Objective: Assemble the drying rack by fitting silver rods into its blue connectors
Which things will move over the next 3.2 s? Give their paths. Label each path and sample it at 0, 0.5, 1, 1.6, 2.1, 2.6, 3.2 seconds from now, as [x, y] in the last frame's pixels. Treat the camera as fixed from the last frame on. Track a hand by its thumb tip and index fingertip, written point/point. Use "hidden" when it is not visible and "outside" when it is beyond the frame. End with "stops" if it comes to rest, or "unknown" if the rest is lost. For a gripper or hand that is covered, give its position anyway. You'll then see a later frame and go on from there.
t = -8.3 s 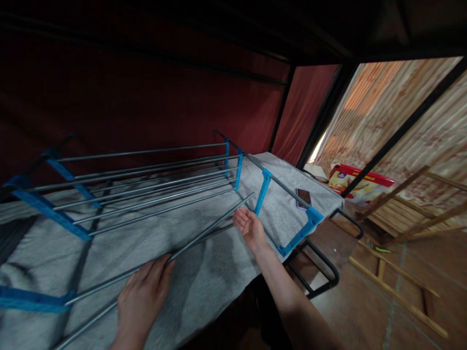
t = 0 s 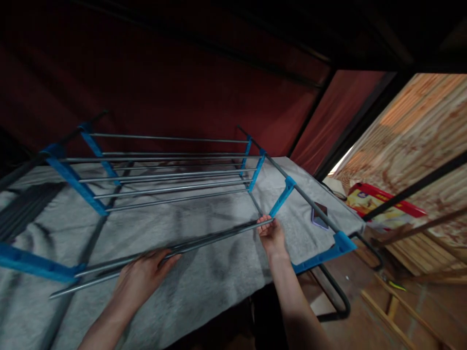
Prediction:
left hand: [175, 255]/[173, 256] [165, 259]/[164, 259] [167, 256]/[166, 253] [170, 254]/[167, 252] [173, 255]/[168, 254] stops
right hand: [272, 219]/[270, 218] [262, 214]/[262, 211] [260, 212]/[262, 214] [259, 212]/[263, 214] [256, 211]/[261, 214] [251, 215]/[256, 215] [246, 219]/[249, 219]

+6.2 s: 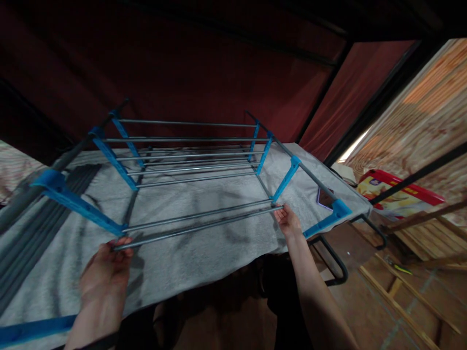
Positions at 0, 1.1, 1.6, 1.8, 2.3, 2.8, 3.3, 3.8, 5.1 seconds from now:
silver metal rod: [212, 225] [219, 226] [220, 225] [220, 224] [217, 223] [213, 221] [208, 198] [199, 168] [218, 222]
right hand: [284, 206]/[285, 207] [289, 210]/[290, 206] [288, 212]/[292, 209] [288, 210]/[292, 209] [286, 210]/[291, 209] [284, 212]/[290, 210] [280, 211]/[282, 210] [253, 217]/[254, 215] [258, 202]/[259, 201]

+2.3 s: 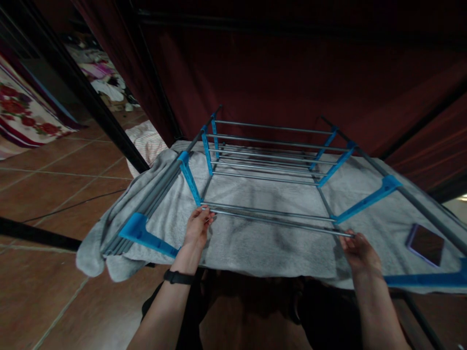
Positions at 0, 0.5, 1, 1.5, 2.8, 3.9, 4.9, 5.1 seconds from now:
silver metal rod: [270, 221] [266, 217] [268, 195] [271, 165] [273, 220] [264, 225] stops
left hand: [211, 209]/[207, 208] [224, 206]/[220, 205] [269, 191]/[267, 191] [311, 187]/[307, 187] [265, 225]/[266, 218] [250, 228]/[257, 226] [250, 227]/[257, 218] [253, 227]/[260, 219]
right hand: [351, 236]/[359, 237] [348, 237]/[357, 237] [342, 234]/[347, 233] [308, 228]/[310, 226] [319, 214]/[319, 214] [334, 226]/[335, 223] [340, 231]/[341, 226] [340, 232]/[342, 227]

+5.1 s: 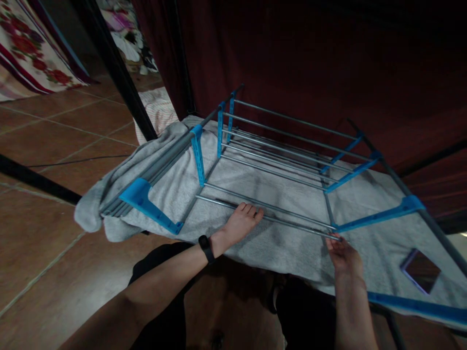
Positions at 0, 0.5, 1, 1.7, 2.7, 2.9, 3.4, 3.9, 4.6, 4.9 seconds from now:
silver metal rod: [266, 218] [267, 217] [255, 208] [260, 208] stops
left hand: [252, 218]/[260, 212] [248, 218]/[259, 212] [243, 205]/[244, 206] [246, 207]/[245, 204] [244, 211]/[243, 206] [243, 209]/[241, 204] [243, 208]/[242, 204] [245, 208]/[243, 205] [247, 208]/[246, 207] [248, 211]/[249, 208]
right hand: [338, 241]/[341, 237] [338, 234]/[347, 235] [333, 226]/[341, 230] [340, 227]/[341, 228] [341, 229]/[344, 227] [342, 229]/[344, 227] [342, 229]/[344, 227] [342, 228]/[345, 228] [343, 231]/[346, 229] [342, 234]/[344, 232]

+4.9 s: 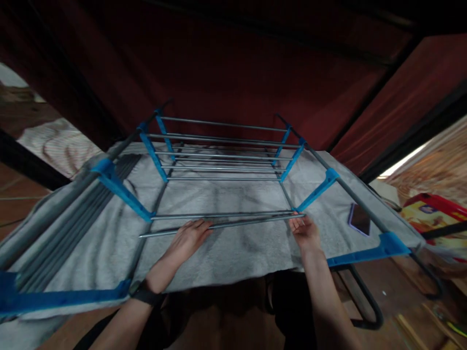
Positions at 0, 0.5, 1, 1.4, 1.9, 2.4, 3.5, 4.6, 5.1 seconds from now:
silver metal rod: [226, 225] [231, 224] [241, 225] [242, 224] [241, 224] [238, 223] [220, 216] stops
left hand: [210, 231]/[213, 226] [200, 229]/[205, 228] [203, 232]/[216, 223] [203, 233]/[216, 224] [203, 231]/[214, 224] [205, 229]/[210, 226] [199, 223]/[200, 221] [203, 222]/[203, 219] [203, 220]/[203, 215]
right hand: [301, 217]/[302, 215] [308, 223]/[309, 219] [310, 223]/[312, 219] [309, 223]/[310, 218] [308, 221]/[309, 216] [303, 217]/[305, 215] [292, 204]/[293, 203] [291, 204]/[293, 202] [299, 206]/[300, 207]

